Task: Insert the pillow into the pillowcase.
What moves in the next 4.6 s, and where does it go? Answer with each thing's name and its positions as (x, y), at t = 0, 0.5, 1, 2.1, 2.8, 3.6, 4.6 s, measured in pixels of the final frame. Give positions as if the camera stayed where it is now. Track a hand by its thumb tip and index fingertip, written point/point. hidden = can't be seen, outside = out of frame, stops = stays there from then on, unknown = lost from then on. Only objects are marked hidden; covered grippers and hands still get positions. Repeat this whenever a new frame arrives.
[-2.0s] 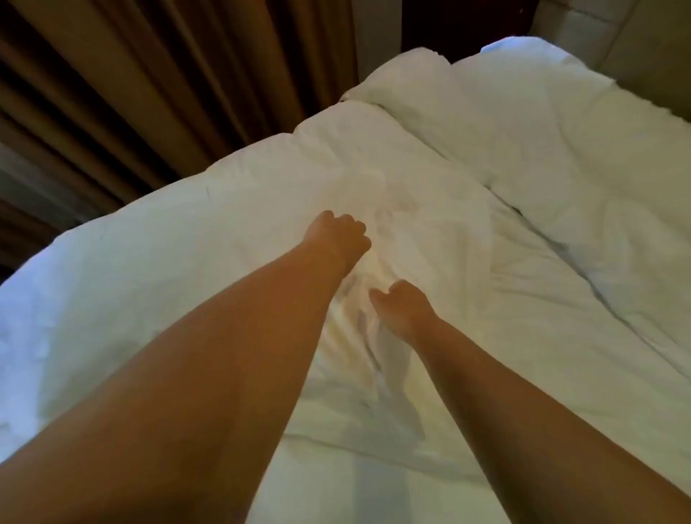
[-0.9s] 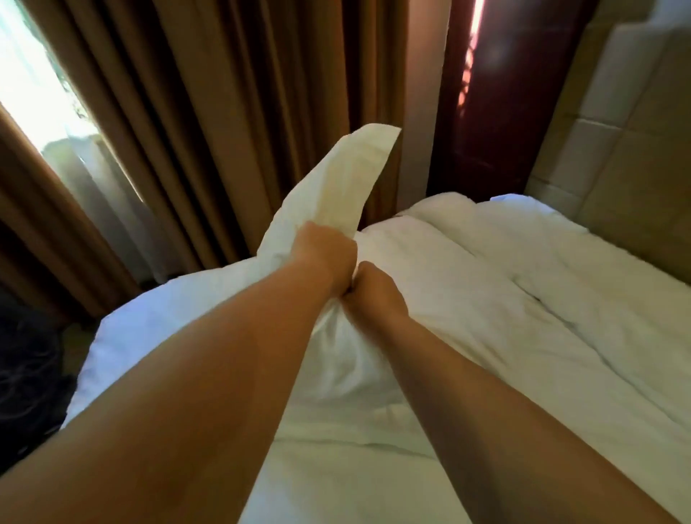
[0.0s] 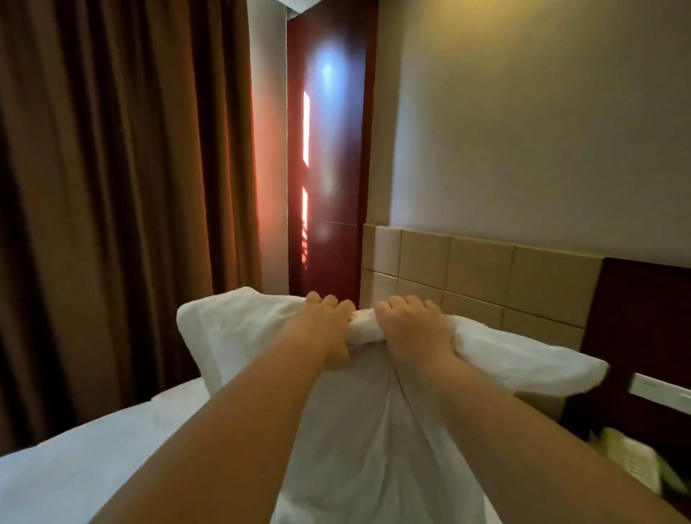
white pillow: (362, 443) (492, 439) (487, 363) (456, 298) (417, 294) (416, 294) (408, 293)
left hand: (346, 356)/(352, 311) (448, 326)/(444, 316) (460, 268)/(456, 268) (452, 233)/(450, 228) (399, 255)/(398, 250) (391, 250)/(391, 242) (394, 263)/(393, 262)
right hand: (380, 328)/(380, 315) (496, 325)/(489, 317) (498, 274)/(493, 268) (464, 244)/(461, 244) (411, 261)/(415, 257) (408, 252)/(412, 249) (410, 259)/(408, 257)

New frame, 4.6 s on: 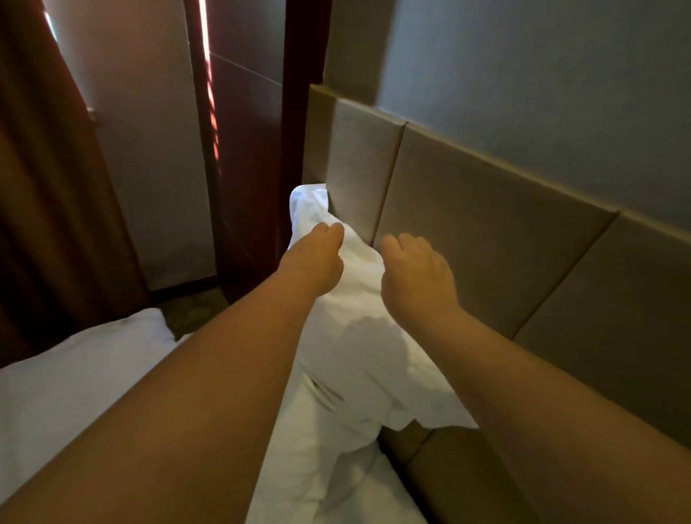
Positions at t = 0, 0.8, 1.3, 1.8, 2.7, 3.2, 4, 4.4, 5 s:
white pillow: (340, 394) (316, 375) (310, 376) (312, 346) (364, 359) (310, 342) (331, 383) stops
left hand: (338, 251)/(338, 243) (243, 455)/(242, 474) (244, 436)/(231, 446) (276, 377)/(264, 362) (372, 241)/(367, 236) (456, 317)/(460, 287) unknown
right hand: (388, 266)/(383, 255) (265, 501)/(283, 477) (268, 491)/(271, 507) (309, 408)/(306, 401) (422, 279)/(428, 269) (454, 314)/(460, 293) unknown

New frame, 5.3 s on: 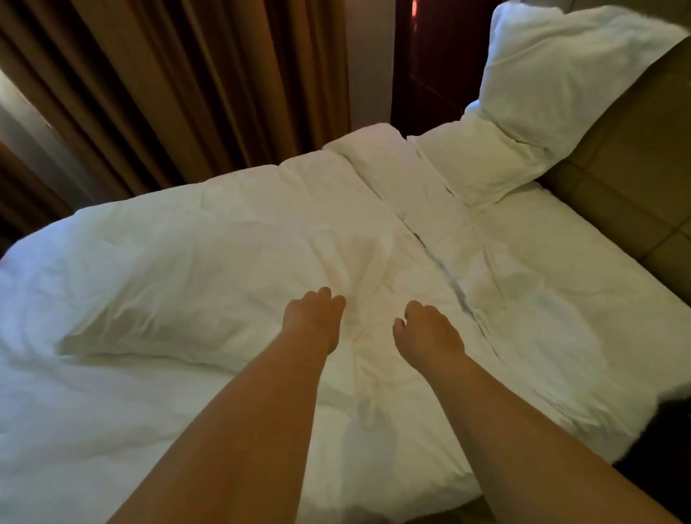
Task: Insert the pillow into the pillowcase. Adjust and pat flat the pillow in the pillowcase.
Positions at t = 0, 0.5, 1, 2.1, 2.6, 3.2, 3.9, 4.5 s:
white pillow: (232, 297) (248, 284) (195, 279) (344, 413) (496, 350) outside (685, 202) outside
left hand: (321, 323)/(334, 303) (347, 313)/(370, 302) (279, 272)/(282, 270) (362, 160)/(378, 114) (501, 111)/(518, 98) outside outside outside
right hand: (401, 312)/(407, 315) (343, 313)/(342, 322) (282, 290)/(289, 300) (434, 218)/(463, 186) outside outside outside outside

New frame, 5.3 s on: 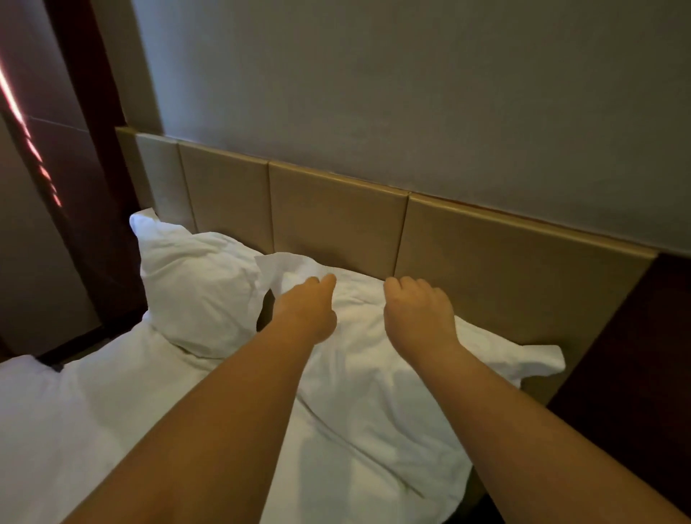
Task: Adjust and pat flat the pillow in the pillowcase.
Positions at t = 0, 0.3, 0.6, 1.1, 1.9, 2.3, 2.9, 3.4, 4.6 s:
white pillow: (181, 337) (181, 337) (181, 337) (181, 337) (181, 337) (181, 337) (218, 328) (213, 324) (193, 343)
white pillow: (367, 427) (367, 443) stops
left hand: (328, 302)/(332, 278) (302, 401)/(302, 377) outside/(259, 505) outside (218, 371)/(208, 345) (153, 267)/(158, 258) (181, 247)/(183, 225) (183, 257)/(191, 251) (328, 267)/(327, 256)
right hand: (400, 312)/(393, 305) (339, 410)/(335, 399) outside outside (259, 347)/(270, 352) (200, 255)/(208, 256) (212, 246)/(214, 233) (201, 252)/(206, 250) (343, 283)/(340, 273)

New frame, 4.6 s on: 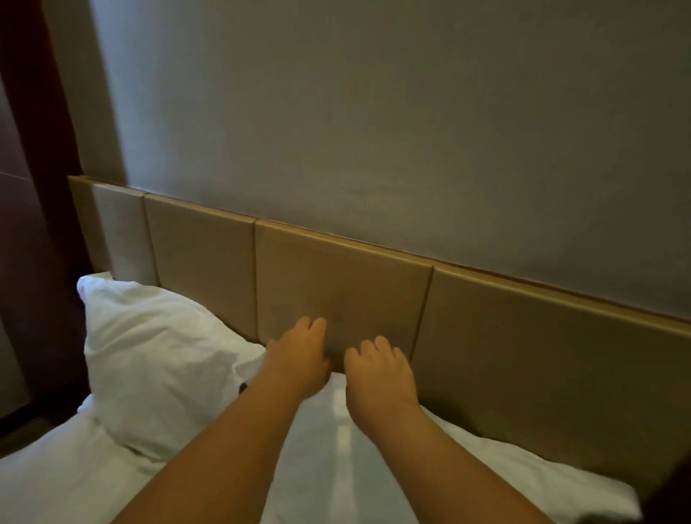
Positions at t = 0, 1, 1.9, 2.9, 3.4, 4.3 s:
white pillow: (140, 427) (140, 427) (140, 427) (140, 427) (128, 472) outside
white pillow: (356, 481) outside outside outside outside outside
left hand: (329, 351)/(328, 336) (366, 373)/(351, 363) outside outside outside outside
right hand: (352, 376)/(347, 361) (458, 440)/(456, 433) (286, 518)/(285, 522) outside outside outside

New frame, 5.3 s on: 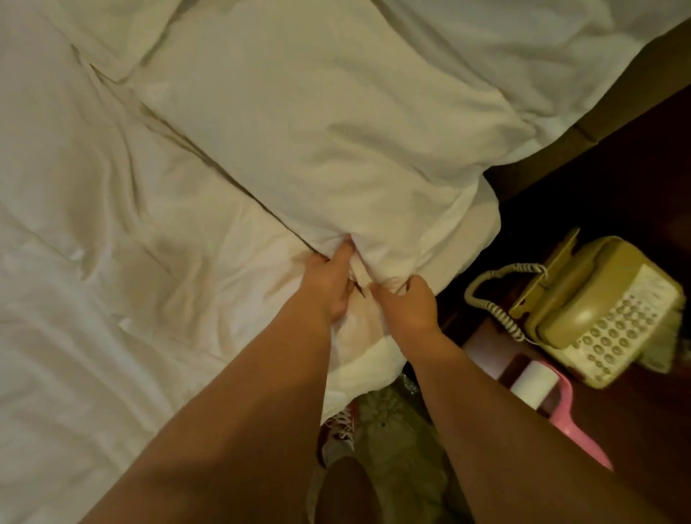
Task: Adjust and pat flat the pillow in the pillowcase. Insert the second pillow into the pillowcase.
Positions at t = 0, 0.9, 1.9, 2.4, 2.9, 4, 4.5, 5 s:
white pillow: (421, 70) outside (411, 71) (437, 78) outside hidden hidden hidden
left hand: (358, 233)/(356, 245) (485, 243)/(457, 219) (464, 184)/(472, 196) (491, 210)/(495, 225) outside unknown
right hand: (373, 281)/(391, 286) (616, 231)/(618, 237) (491, 162)/(497, 165) (547, 191)/(539, 199) outside unknown

